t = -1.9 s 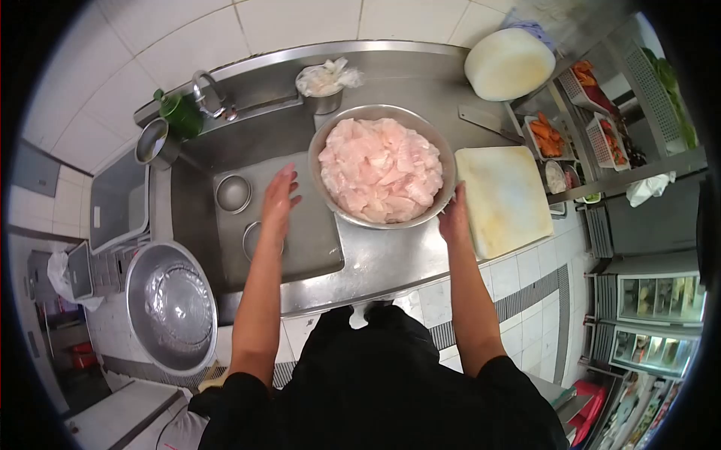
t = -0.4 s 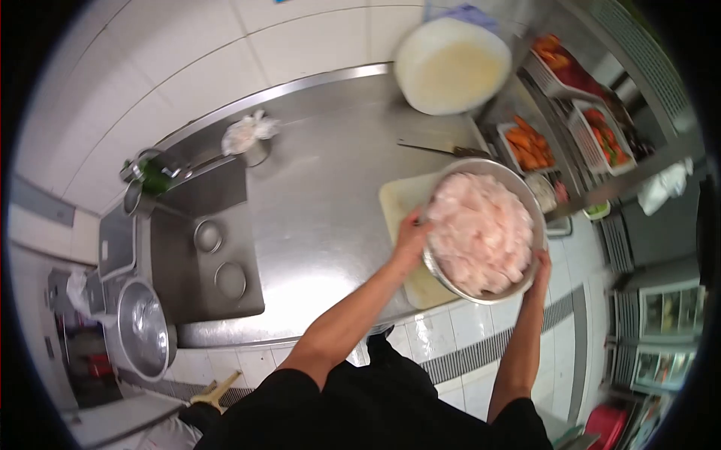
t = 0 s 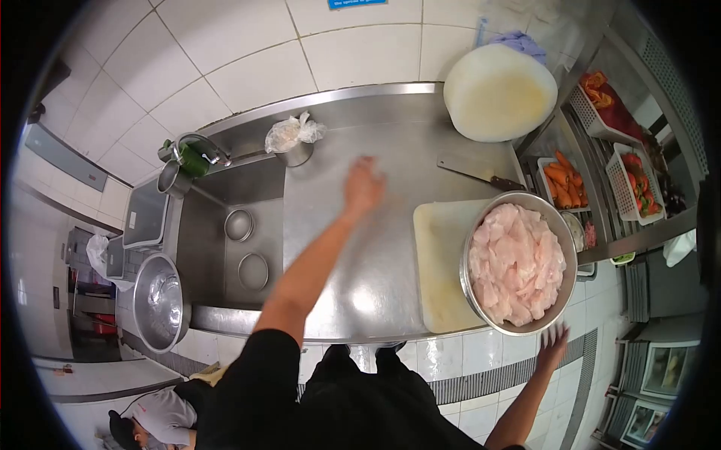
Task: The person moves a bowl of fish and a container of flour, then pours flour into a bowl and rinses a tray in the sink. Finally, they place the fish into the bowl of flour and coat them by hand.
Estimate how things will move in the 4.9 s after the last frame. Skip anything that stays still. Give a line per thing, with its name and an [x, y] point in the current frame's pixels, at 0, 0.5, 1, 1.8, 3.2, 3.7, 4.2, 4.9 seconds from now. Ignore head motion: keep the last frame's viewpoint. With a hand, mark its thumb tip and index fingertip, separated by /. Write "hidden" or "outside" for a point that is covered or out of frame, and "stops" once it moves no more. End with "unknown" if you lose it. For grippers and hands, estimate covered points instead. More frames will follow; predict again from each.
small steel pot: [295, 148] [302, 159] [400, 329] outside outside [429, 385] [351, 180] [425, 141]
crumpled plastic with scraps: [293, 133] [304, 147] [404, 354] outside outside hidden hidden hidden
left hand: [385, 175]/[375, 157] [299, 171]/[290, 167] [366, 363]/[364, 350] outside outside [410, 426]/[409, 421] [355, 208]/[341, 195] [454, 363]/[445, 367]
right hand: [569, 331]/[563, 322] [447, 426]/[441, 424] [417, 405]/[421, 386] outside outside outside outside [468, 448]/[467, 449]

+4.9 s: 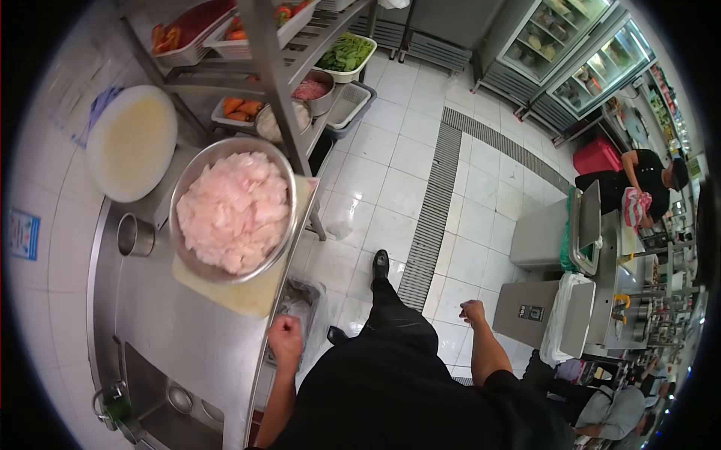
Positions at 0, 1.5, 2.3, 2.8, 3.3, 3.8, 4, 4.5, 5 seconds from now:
black tray: [321, 152] [321, 152] [321, 152] [319, 150] [328, 147] [327, 153] [328, 148] [346, 136] [365, 169]
left hand: [294, 318]/[292, 328] [349, 258]/[343, 256] [375, 233]/[374, 239] [381, 230]/[380, 235] [358, 199]/[362, 203] [321, 186]/[326, 188] [323, 179]/[326, 180] [345, 179]/[357, 178] [365, 286]/[373, 288]
right hand: [460, 305]/[461, 306] [446, 198]/[445, 201] [359, 109]/[353, 117] [330, 140]/[331, 136] [347, 141]/[349, 141] [349, 142]/[350, 143] [350, 138]/[357, 138] [362, 140]/[362, 137] [392, 175]/[392, 168]

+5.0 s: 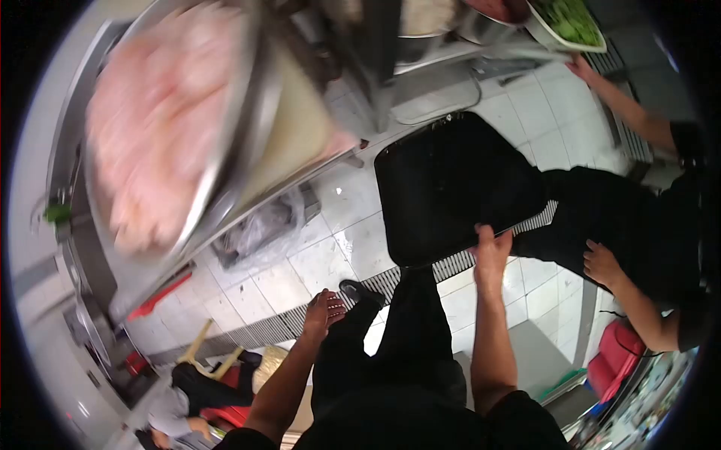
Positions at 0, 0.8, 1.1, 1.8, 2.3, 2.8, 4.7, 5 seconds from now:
small steel pot: [118, 61] [118, 61] [118, 61] [119, 56] [124, 34] outside outside outside
black tray: [456, 187] [164, 410] [95, 314] [89, 155] [89, 148] [91, 144] stops
left hand: [325, 290]/[335, 295] outside/[170, 435] [110, 358]/[105, 351] [96, 197]/[101, 194] [96, 188]/[101, 186] [95, 186]/[101, 183] [102, 341]/[109, 338] [114, 323]/[115, 329]
right hand: [482, 224]/[492, 210] [186, 418]/[190, 408] [150, 395]/[151, 385] [118, 60]/[123, 48] [116, 32]/[132, 15] outside [598, 63]/[570, 26] [390, 377]/[394, 370]

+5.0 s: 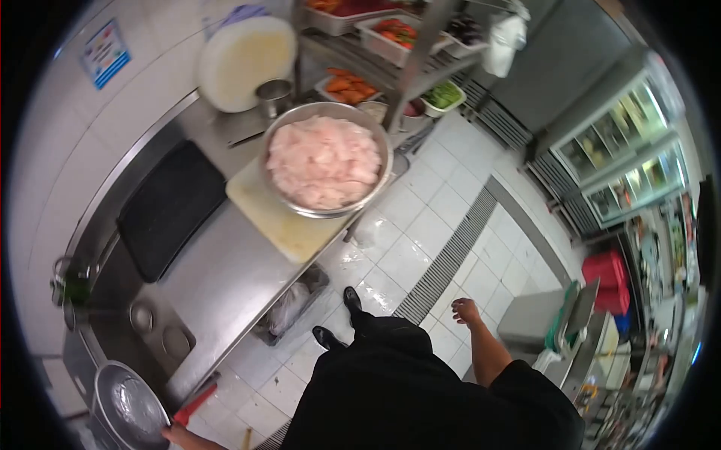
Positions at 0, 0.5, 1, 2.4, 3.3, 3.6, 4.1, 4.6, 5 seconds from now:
large steel mixing bowl: [132, 407] [274, 316] [491, 156] [606, 199] [634, 241] [633, 240] [633, 233] stops

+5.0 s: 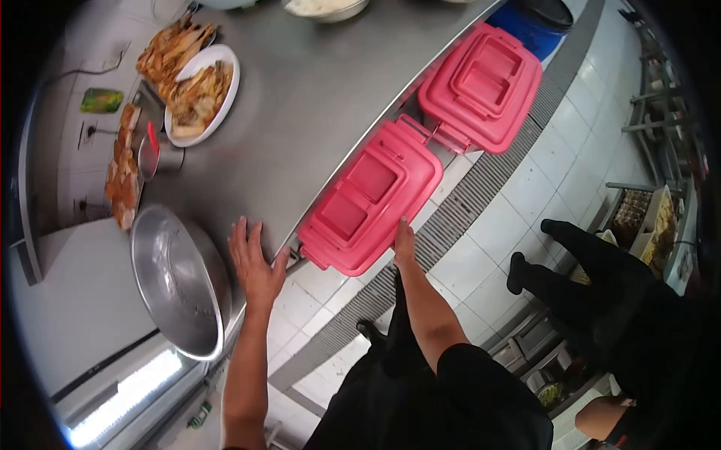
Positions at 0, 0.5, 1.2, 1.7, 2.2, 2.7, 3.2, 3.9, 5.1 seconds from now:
pink plastic flour bin: [372, 202] [365, 207] [365, 207] [365, 207] [365, 207] [365, 207] [363, 217] [347, 234] [340, 270]
pink bin lid: [371, 196] [362, 215] [389, 236] [490, 165] [490, 90] [488, 90] [482, 84] stops
left hand: [283, 245]/[259, 222] [284, 249]/[257, 224] [281, 252]/[253, 227] [282, 250]/[256, 224] [284, 242]/[259, 217] [286, 241]/[258, 215] [279, 246]/[257, 223] [350, 285]/[349, 284] [331, 310]/[326, 309]
right hand: [406, 217]/[393, 225] [376, 224]/[386, 214] [377, 227]/[389, 224] [507, 165]/[518, 152] [502, 76]/[503, 69] [501, 69]/[503, 60] [393, 219]/[390, 215] [388, 278]/[389, 272] [378, 230]/[385, 218]

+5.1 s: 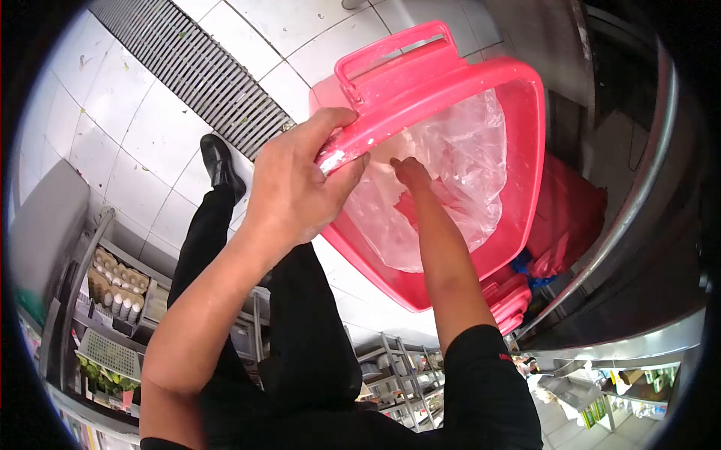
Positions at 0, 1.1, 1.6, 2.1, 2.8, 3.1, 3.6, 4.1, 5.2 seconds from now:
white plastic scoop: hidden hidden [431, 192] [533, 426] hidden hidden hidden [592, 444] hidden
left hand: [355, 158]/[348, 124] [359, 156]/[351, 115] [295, 180]/[256, 115] [72, 299]/[73, 289] [73, 336]/[75, 322] [82, 336]/[87, 329] [55, 320]/[60, 307] [84, 279]/[94, 267] [394, 118]/[373, 45]
right hand: [392, 157]/[405, 170] [377, 137]/[378, 144] [441, 235]/[432, 243] outside/[493, 449] unknown

